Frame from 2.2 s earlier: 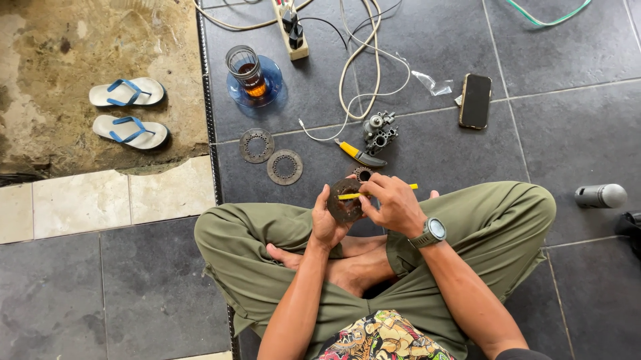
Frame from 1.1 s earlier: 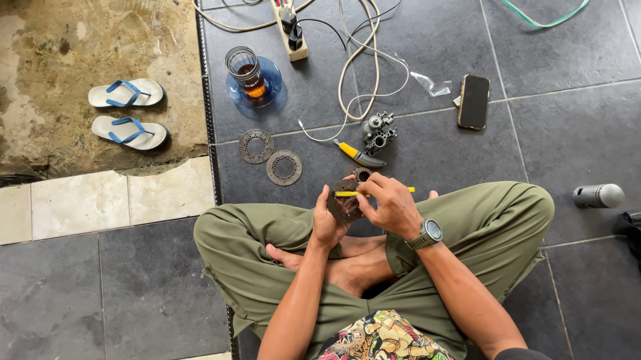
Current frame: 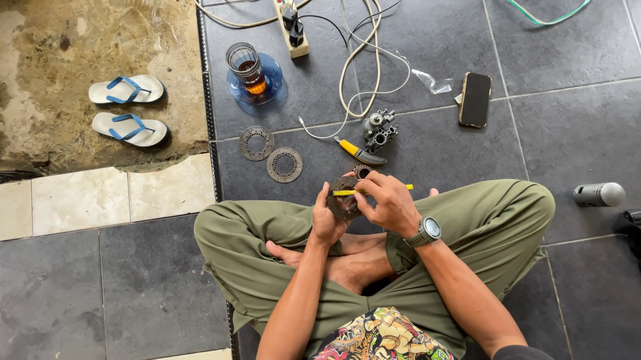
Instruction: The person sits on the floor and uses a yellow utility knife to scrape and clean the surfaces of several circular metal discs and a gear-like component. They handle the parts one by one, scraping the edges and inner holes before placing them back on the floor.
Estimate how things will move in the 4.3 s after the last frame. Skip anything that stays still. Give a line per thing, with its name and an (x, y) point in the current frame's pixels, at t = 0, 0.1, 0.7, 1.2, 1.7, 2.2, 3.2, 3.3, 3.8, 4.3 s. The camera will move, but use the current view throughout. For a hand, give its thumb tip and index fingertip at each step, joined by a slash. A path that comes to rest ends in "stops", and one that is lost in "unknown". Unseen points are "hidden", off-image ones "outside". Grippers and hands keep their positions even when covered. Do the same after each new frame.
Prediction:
dark metal disc with toothed hole: (346, 198) (347, 199) (346, 198) (345, 198) (341, 176) (311, 210) (277, 252) (280, 249) (298, 220) (336, 226)
yellow toothbrush-style brush: (373, 190) (376, 188) (375, 187) (372, 192) (377, 173) (354, 219) (314, 265) (311, 252) (316, 245) (373, 258)
left hand: (326, 184)/(351, 175) (326, 183)/(352, 174) (325, 184)/(351, 174) (324, 184)/(350, 174) (308, 161)/(346, 138) (251, 210)/(294, 162) (219, 262)/(242, 200) (228, 255)/(252, 197) (251, 236)/(273, 181) (276, 233)/(311, 170)
right hand: (355, 192)/(358, 192) (358, 189)/(361, 189) (359, 188)/(361, 188) (355, 196)/(356, 193) (353, 179)/(355, 176) (316, 234)/(323, 236) (268, 292)/(273, 271) (269, 278)/(276, 263) (271, 277)/(282, 257) (324, 284)/(336, 270)

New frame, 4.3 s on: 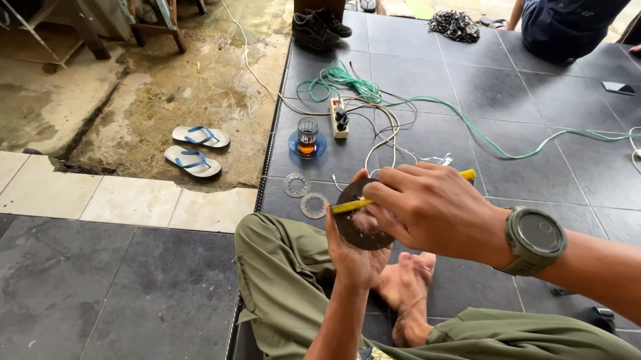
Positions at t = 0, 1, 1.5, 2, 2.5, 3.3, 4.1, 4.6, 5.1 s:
dark metal disc with toothed hole: (367, 214) (423, 235) (430, 241) (425, 239) (428, 239) (425, 232) (426, 235) stops
yellow toothbrush-style brush: (403, 192) (477, 208) (477, 220) (469, 203) (462, 212) (462, 213) (462, 208) (463, 213) (470, 207)
left hand: (325, 210)/(357, 174) (383, 220)/(425, 198) (396, 218)/(438, 204) (391, 219)/(428, 200) (391, 221)/(430, 201) (386, 218)/(421, 196) (394, 216)/(431, 195) (398, 218)/(433, 195) (397, 220)/(428, 195)
right hand: (372, 206)/(378, 204) (454, 212)/(457, 214) (449, 228)/(451, 222) (445, 209)/(445, 206) (439, 225)/(436, 218) (440, 229)/(436, 218) (449, 224)/(439, 215) (444, 226)/(438, 224) (449, 220)/(445, 212)

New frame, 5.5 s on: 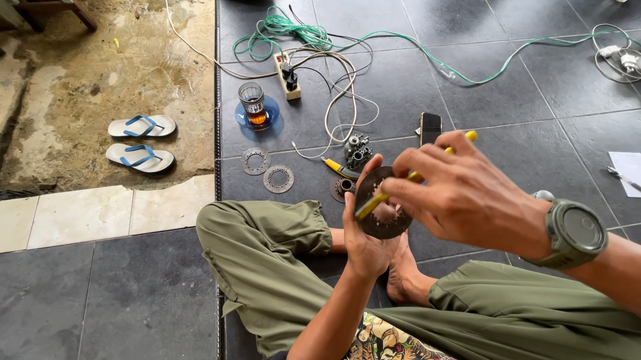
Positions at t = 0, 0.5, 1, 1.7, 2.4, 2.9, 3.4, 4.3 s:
yellow toothbrush-style brush: (415, 176) (421, 164) (413, 178) (421, 167) (419, 176) (418, 175) (413, 192) (414, 190)
left hand: (347, 191)/(378, 157) (355, 192)/(383, 152) (356, 190)/(387, 154) (353, 187)/(390, 156) (351, 187)/(390, 157) (347, 186)/(386, 156) (348, 186)/(388, 157) (352, 186)/(396, 155)
right hand: (395, 197)/(391, 192) (403, 181)/(397, 178) (395, 203)/(388, 196) (410, 190)/(394, 182) (400, 200)/(390, 194) (411, 198)/(393, 185) (404, 200)/(384, 204) (407, 200)/(384, 203)

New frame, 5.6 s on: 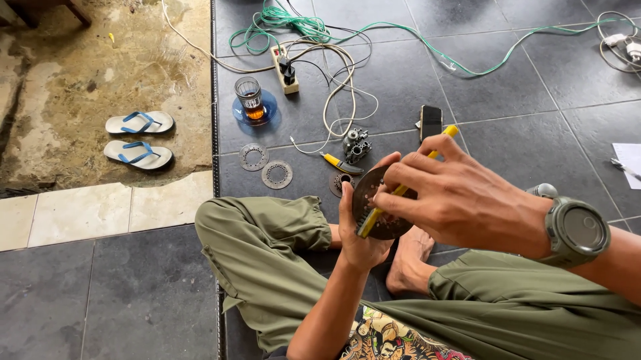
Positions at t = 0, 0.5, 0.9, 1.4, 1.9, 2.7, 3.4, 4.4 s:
dark metal disc with toothed hole: (384, 202) (386, 203) (383, 202) (384, 203) (384, 203) (383, 201) (373, 204) (346, 200)
yellow toothbrush-style brush: (407, 184) (413, 179) (410, 186) (416, 171) (414, 181) (417, 170) (402, 165) (360, 151)
left hand: (345, 181)/(397, 155) (348, 180)/(399, 159) (346, 179)/(398, 155) (344, 179)/(399, 159) (345, 179)/(399, 158) (346, 179)/(394, 154) (331, 185)/(378, 153) (299, 193)/(340, 148)
right hand: (399, 195)/(383, 200) (405, 192)/(390, 198) (402, 199)/(384, 204) (411, 185)/(389, 190) (406, 198)/(385, 197) (404, 191)/(387, 187) (391, 188)/(367, 183) (343, 181)/(326, 176)

